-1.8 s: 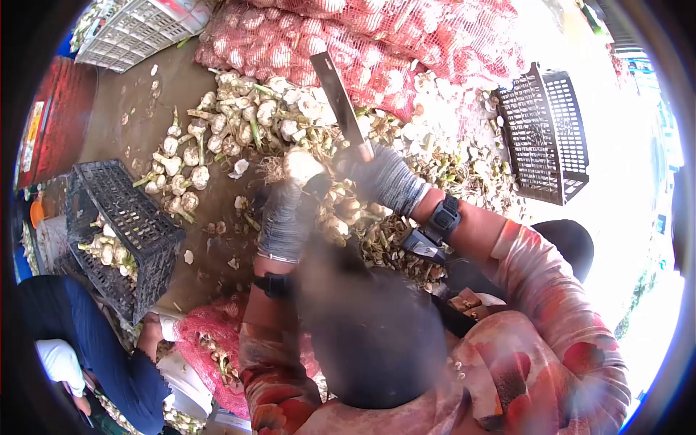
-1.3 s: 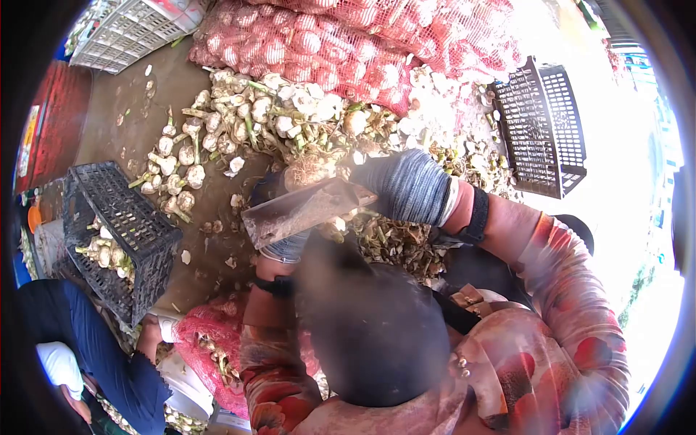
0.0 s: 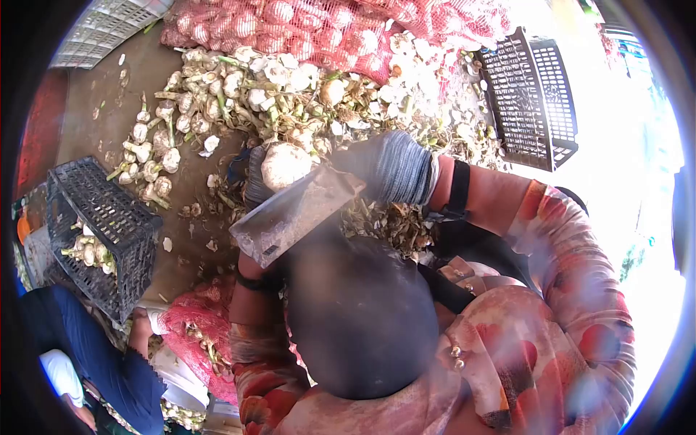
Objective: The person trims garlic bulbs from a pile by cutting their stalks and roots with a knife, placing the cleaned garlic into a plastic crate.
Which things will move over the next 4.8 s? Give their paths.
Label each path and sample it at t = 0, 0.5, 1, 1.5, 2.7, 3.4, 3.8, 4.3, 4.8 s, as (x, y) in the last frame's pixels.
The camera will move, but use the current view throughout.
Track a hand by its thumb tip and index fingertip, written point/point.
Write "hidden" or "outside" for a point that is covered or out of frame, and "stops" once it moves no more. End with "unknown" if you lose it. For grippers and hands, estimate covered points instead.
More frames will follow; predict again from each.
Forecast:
broad-bladed knife: (296, 214) (358, 87) (330, 154) (273, 177) (265, 183) (340, 102) (331, 128) (280, 184) (275, 204)
garlic bulb: (286, 166) (195, 195) (68, 237) hidden hidden hidden hidden hidden hidden
garlic bulb: hidden (256, 178) (256, 178) (245, 167) (264, 144) (188, 197) hidden hidden hidden
garlic bulb: hidden hidden hidden hidden hidden (254, 162) (254, 162) (268, 162) (276, 164)
left hand: (301, 201)/(284, 172) (190, 208)/(185, 180) (235, 201)/(237, 203) (251, 193)/(247, 178) (282, 174)/(277, 154) (207, 197)/(195, 165) (235, 160)/(228, 154) (269, 189)/(259, 171) (282, 196)/(275, 173)
right hand: (362, 178)/(346, 164) (391, 108)/(399, 102) (367, 164)/(370, 146) (330, 170)/(332, 161) (345, 172)/(335, 155) (369, 128)/(376, 118) (366, 148)/(374, 133) (341, 176)/(339, 163) (349, 187)/(336, 173)

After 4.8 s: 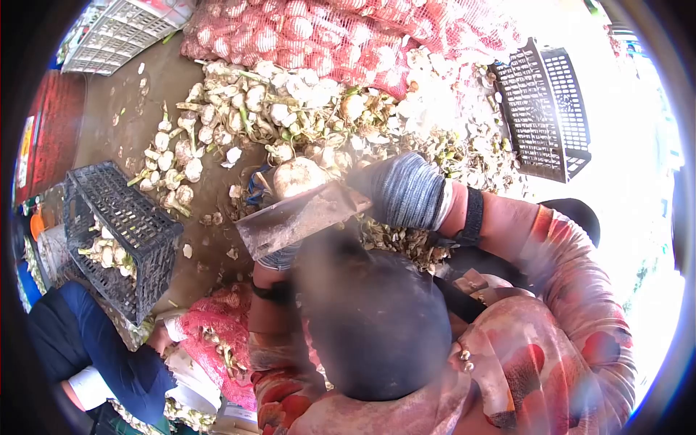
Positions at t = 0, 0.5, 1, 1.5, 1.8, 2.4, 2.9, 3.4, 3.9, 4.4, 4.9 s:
broad-bladed knife: (299, 217) (361, 108) (291, 183) (306, 120) (350, 96) (305, 210) (334, 190) (378, 115) (302, 174) (314, 87) (309, 190)
garlic bulb: (299, 178) (303, 196) (318, 202) (331, 179) (314, 167) (313, 167) (321, 174) (121, 260) hidden hidden hidden
garlic bulb: hidden hidden hidden hidden hidden hidden hidden hidden (289, 168) (316, 175) (309, 163)
left hand: (304, 208)/(298, 186) (342, 222)/(313, 179) (326, 184)/(317, 164) (349, 183)/(348, 168) (319, 187)/(316, 164) (322, 201)/(316, 174) (335, 213)/(314, 175) (202, 188)/(193, 172) (291, 177)/(285, 164) (335, 190)/(310, 146) (318, 188)/(308, 165)
right hand: (370, 203)/(358, 189) (391, 133)/(394, 134) (341, 211)/(337, 167) (350, 175)/(366, 150) (345, 163)/(353, 165) (377, 197)/(365, 183) (392, 173)/(384, 160) (406, 145)/(416, 134) (360, 172)/(363, 163) (339, 170)/(341, 146) (366, 183)/(367, 170)

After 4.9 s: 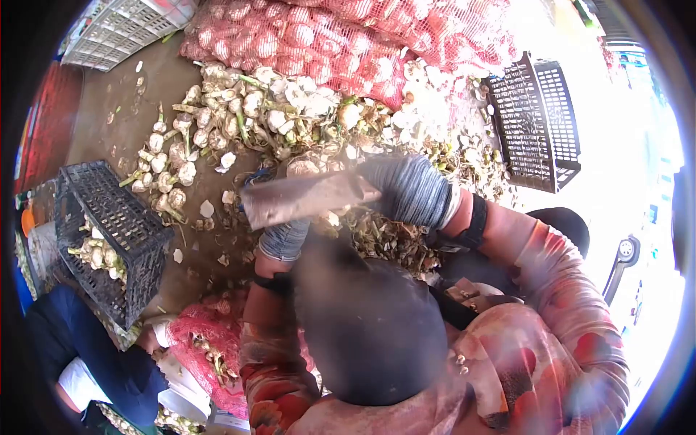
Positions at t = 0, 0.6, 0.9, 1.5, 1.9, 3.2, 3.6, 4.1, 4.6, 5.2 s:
broad-bladed knife: (307, 198) (350, 141) (383, 126) (321, 203) (311, 218) (382, 133) (337, 178) (327, 177) (345, 103) (332, 120)
garlic bulb: (306, 171) (299, 188) hidden hidden hidden hidden hidden hidden hidden hidden
garlic bulb: hidden hidden hidden (307, 186) (304, 191) (120, 238) hidden hidden hidden hidden
garlic bulb: hidden hidden hidden hidden hidden (267, 215) (275, 207) (304, 208) (304, 176) (308, 166)
left hand: (314, 196)/(304, 172) (312, 199)/(295, 177) (133, 231)/(132, 199) (315, 209)/(306, 187) (313, 219)/(310, 200) (132, 243)/(134, 210) (279, 213)/(267, 192) (302, 218)/(293, 196) (304, 188)/(290, 156) (331, 182)/(303, 144)
right hand: (363, 193)/(365, 179) (394, 162)/(390, 157) (408, 158)/(415, 149) (375, 204)/(371, 189) (374, 213)/(366, 202) (400, 165)/(405, 162) (374, 196)/(378, 180) (373, 191)/(364, 186) (335, 169)/(343, 173) (360, 160)/(364, 156)

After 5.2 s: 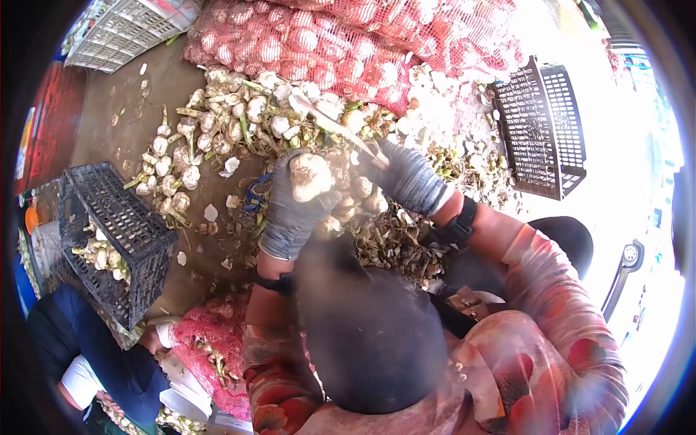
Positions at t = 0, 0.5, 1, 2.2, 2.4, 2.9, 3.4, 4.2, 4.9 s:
broad-bladed knife: (335, 127) (316, 216) (310, 224) (364, 156) (362, 170) (364, 176) (354, 163) (371, 165) (362, 171)
garlic scrap with green stalk: hidden hidden hidden hidden hidden (284, 187) (186, 340) (203, 373) (203, 373)
dry garlic stalk scraps: hidden hidden hidden hidden hidden hidden hidden (265, 193) (225, 374)
left hand: (333, 191)/(306, 152) (327, 218)/(309, 177) (329, 207)/(302, 171) (272, 211)/(262, 201) (278, 206)/(266, 200) (286, 194)/(270, 181) (181, 362)/(173, 351) (260, 213)/(265, 210) (222, 378)/(222, 372)
right hand: (363, 169)/(368, 164) (381, 204)/(376, 193) (377, 209)/(374, 193) (395, 179)/(402, 163) (392, 189)/(401, 172) (391, 196)/(400, 178) (386, 195)/(391, 181) (394, 192)/(399, 179) (390, 186)/(387, 189)

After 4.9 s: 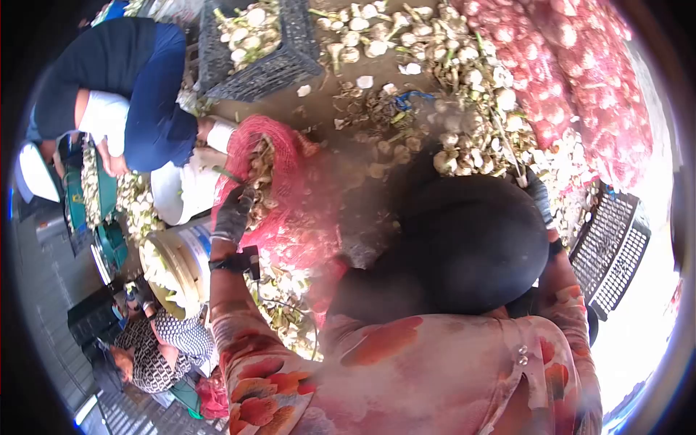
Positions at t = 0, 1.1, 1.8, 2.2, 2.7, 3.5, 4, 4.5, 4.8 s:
broad-bladed knife: (509, 147) (501, 164) (508, 158) (497, 158) (511, 158) (499, 141) (492, 141) (525, 98) (473, 115)
garlic bulb: hidden hidden hidden hidden hidden (348, 149) (474, 114) (474, 103) (462, 101)
left hand: (246, 193)/(248, 191) (405, 147)/(402, 130) (386, 93)/(390, 97) (429, 116)/(420, 100) (450, 101)/(443, 91) (349, 125)/(358, 130) (476, 126)/(476, 122) (471, 115)/(475, 103) (458, 124)/(463, 105)
right hand: (518, 171)/(513, 173) (509, 191)/(517, 187) (512, 180)/(520, 181) (507, 182)/(515, 178) (515, 181)/(522, 179) (505, 176)/(512, 170) (515, 168)/(515, 167) (489, 134)/(493, 129) (497, 149)/(502, 145)

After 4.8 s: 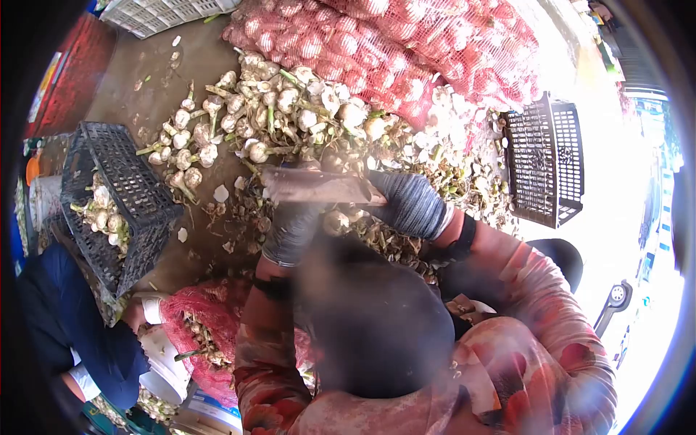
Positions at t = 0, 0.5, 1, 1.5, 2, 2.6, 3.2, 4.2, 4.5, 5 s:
broad-bladed knife: (321, 187) (375, 156) (379, 150) (330, 174) (366, 116) (323, 208) (406, 145) (371, 169) (367, 184) (316, 221)
garlic bulb: (304, 171) (305, 212) hidden hidden hidden hidden hidden hidden hidden hidden
garlic bulb: (258, 152) (258, 152) (253, 151) (310, 178) (324, 177) (324, 178) (120, 219) hidden hidden hidden
left hand: (316, 198)/(308, 172) (316, 214)/(298, 190) (262, 158)/(256, 144) (313, 188)/(310, 172) (341, 194)/(320, 150) (334, 202)/(318, 171) (135, 220)/(137, 193) (225, 318)/(215, 309) (271, 270)/(264, 264) (330, 215)/(307, 176)
right hand: (366, 204)/(369, 192) (409, 173)/(414, 173) (404, 179)/(411, 173) (371, 188)/(376, 181) (353, 174)/(350, 186) (391, 211)/(385, 200) (433, 169)/(438, 164) (392, 195)/(399, 178) (396, 206)/(403, 191) (383, 214)/(368, 198)

